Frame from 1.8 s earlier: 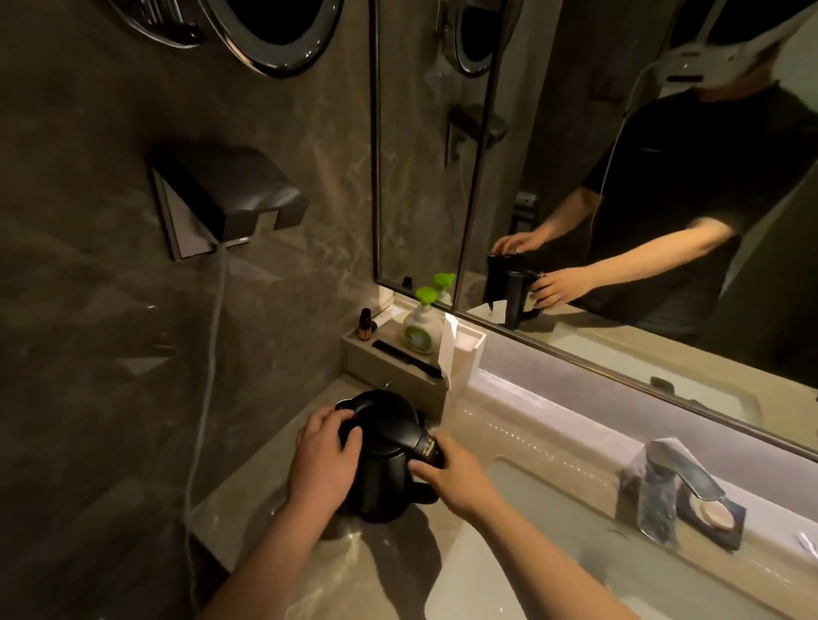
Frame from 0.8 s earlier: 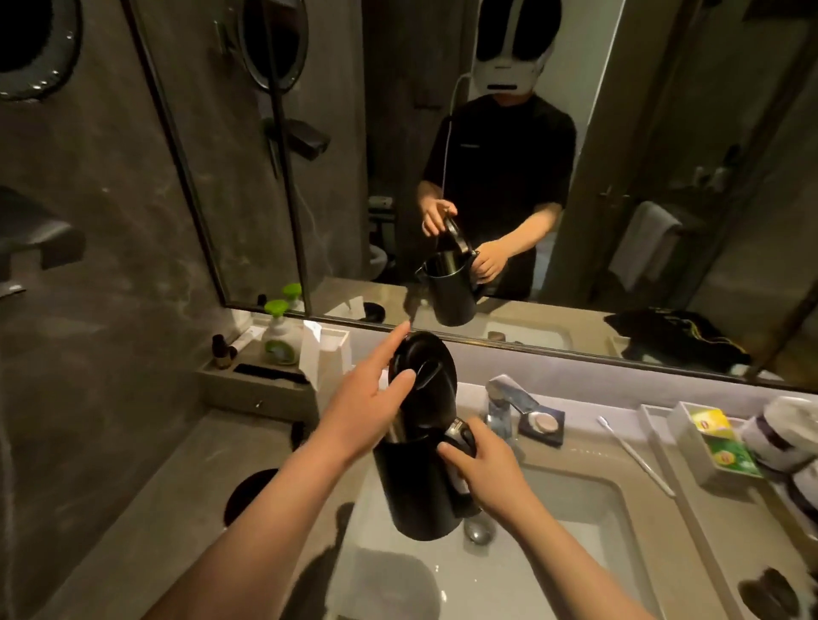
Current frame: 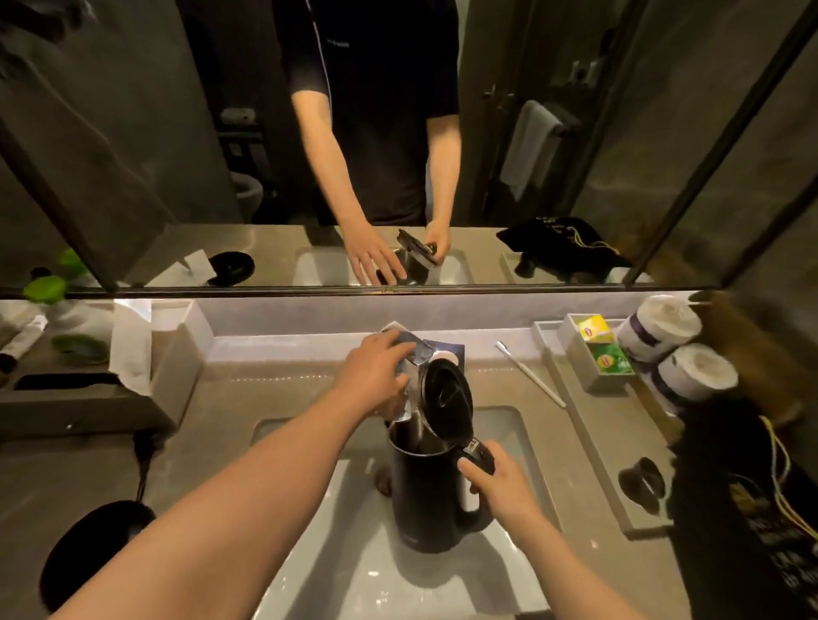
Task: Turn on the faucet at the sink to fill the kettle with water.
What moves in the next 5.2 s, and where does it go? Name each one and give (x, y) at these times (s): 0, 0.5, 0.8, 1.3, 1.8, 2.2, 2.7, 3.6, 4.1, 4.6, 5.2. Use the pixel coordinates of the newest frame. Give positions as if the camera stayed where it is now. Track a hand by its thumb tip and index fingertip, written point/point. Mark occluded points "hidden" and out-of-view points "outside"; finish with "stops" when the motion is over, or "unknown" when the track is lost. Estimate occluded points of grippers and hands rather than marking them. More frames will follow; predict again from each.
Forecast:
black electric kettle: (428, 479) (419, 468) (418, 467) (418, 465) (415, 466) (415, 466) stops
left hand: (409, 375)/(412, 345) (411, 360)/(416, 356) (414, 343)/(411, 337) (390, 355)/(404, 344) (387, 362)/(400, 339) (386, 365)/(401, 338) stops
right hand: (459, 460)/(460, 455) (451, 445)/(451, 439) (449, 444)/(450, 440) (446, 443)/(450, 440) (444, 442)/(449, 443) stops

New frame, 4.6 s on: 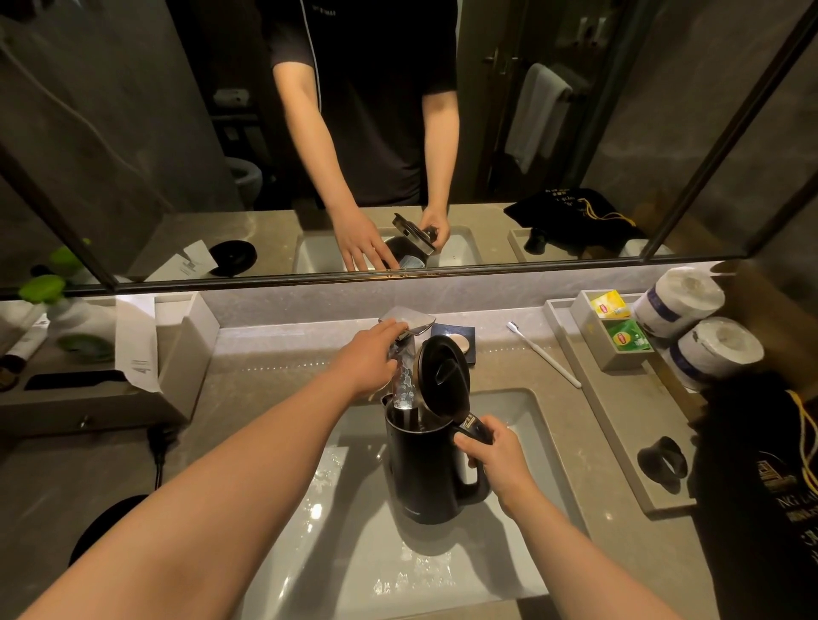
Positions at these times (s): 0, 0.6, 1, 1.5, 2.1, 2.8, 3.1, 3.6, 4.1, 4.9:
left hand: (396, 360)/(406, 323) (396, 358)/(405, 321) (398, 356)/(406, 320) (409, 348)/(412, 320) (406, 352)/(411, 319) (404, 356)/(410, 317) stops

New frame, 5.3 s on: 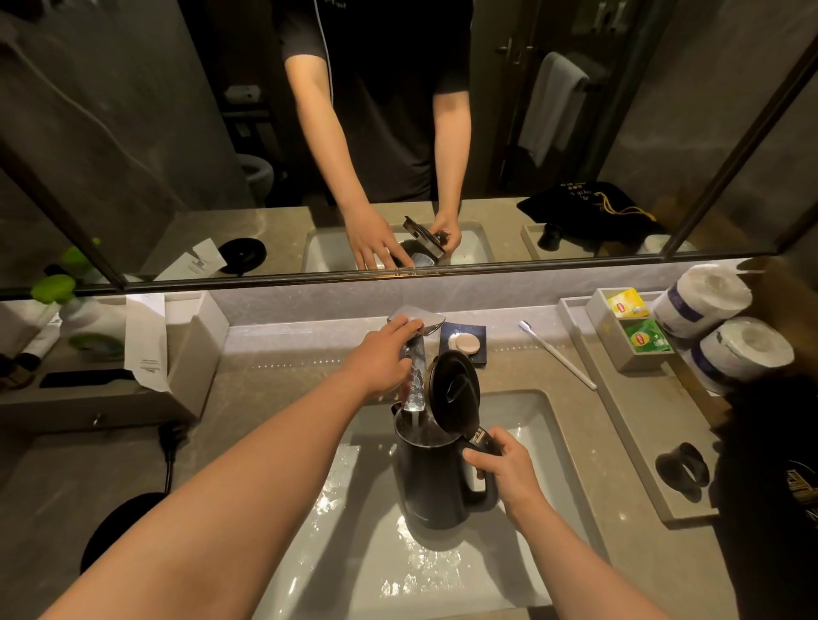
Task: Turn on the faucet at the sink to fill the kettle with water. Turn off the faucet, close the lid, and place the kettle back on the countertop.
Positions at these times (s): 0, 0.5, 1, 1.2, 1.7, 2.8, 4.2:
black electric kettle: (436, 469) (435, 469) (434, 469) (433, 468) (436, 470) (392, 492) (44, 556)
left hand: (408, 358)/(418, 317) (406, 359)/(418, 318) (408, 354)/(419, 318) (403, 347)/(424, 324) (393, 362)/(431, 335) (335, 438)/(332, 396) outside
right hand: (463, 454)/(470, 450) (464, 454)/(471, 451) (463, 454)/(469, 446) (463, 454)/(469, 448) (465, 457)/(475, 452) (437, 488)/(443, 465) (118, 519)/(114, 495)

